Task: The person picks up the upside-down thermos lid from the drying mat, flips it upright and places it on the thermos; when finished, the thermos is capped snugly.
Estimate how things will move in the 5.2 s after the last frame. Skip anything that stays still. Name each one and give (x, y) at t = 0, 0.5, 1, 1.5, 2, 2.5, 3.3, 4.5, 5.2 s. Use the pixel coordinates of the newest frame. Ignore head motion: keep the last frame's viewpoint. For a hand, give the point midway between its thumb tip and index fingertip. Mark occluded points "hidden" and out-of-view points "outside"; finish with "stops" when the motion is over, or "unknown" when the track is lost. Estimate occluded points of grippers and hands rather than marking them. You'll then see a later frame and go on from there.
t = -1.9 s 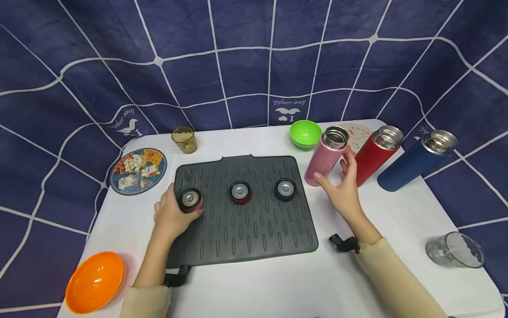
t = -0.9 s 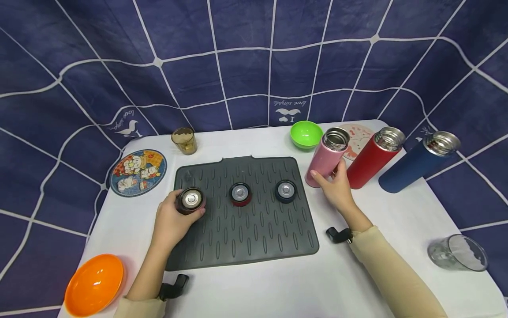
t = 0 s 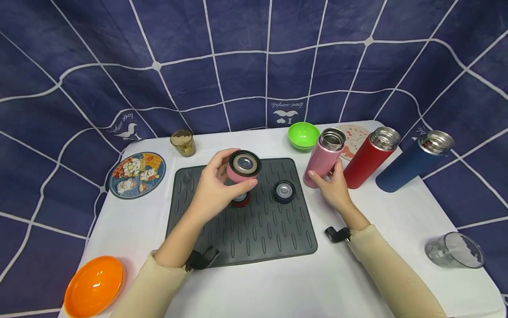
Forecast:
pink thermos lid: (244, 166) (282, 140) (322, 128) (334, 132) stops
left hand: (244, 167) (286, 138) (326, 124) (340, 124) (338, 128) (336, 134) stops

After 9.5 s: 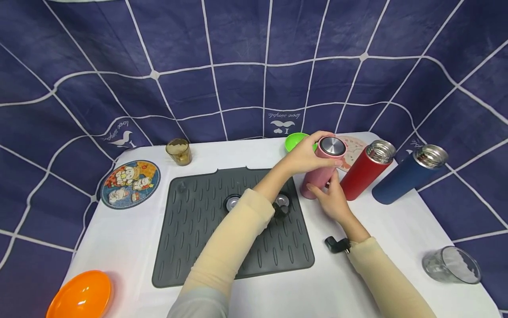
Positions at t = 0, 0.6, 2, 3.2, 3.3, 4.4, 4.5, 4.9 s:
left hand: (337, 149) (337, 149) (343, 145) (343, 148) (343, 149) (317, 146) (304, 152) (234, 178)
right hand: (315, 175) (316, 174) (315, 169) (312, 169) (311, 170) (318, 175) (322, 181) (360, 195)

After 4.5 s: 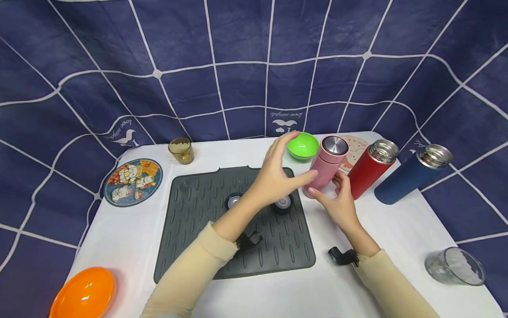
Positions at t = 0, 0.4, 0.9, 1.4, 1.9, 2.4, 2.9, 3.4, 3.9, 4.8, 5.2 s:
red thermos lid: (233, 201) (233, 201) (236, 205) (237, 204) (235, 202) (234, 195) (279, 189) (364, 167) (396, 156) (393, 148) (390, 150)
left hand: (305, 151) (235, 176) (231, 202) (233, 205) (233, 202) (237, 195) (288, 191) (375, 168) (404, 155) (395, 145) (392, 147)
right hand: (324, 180) (362, 194) (370, 180) (363, 170) (363, 172) unknown

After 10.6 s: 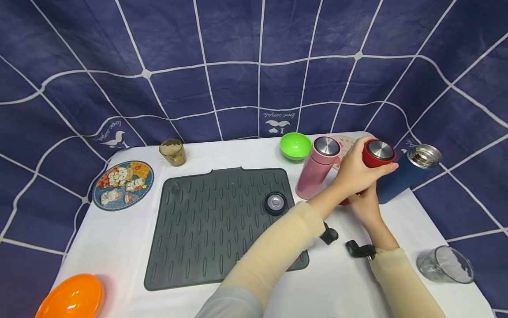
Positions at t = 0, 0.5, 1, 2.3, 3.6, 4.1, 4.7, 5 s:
right hand: (353, 178) (351, 179) (349, 183) (347, 180) (347, 182) (344, 184) stops

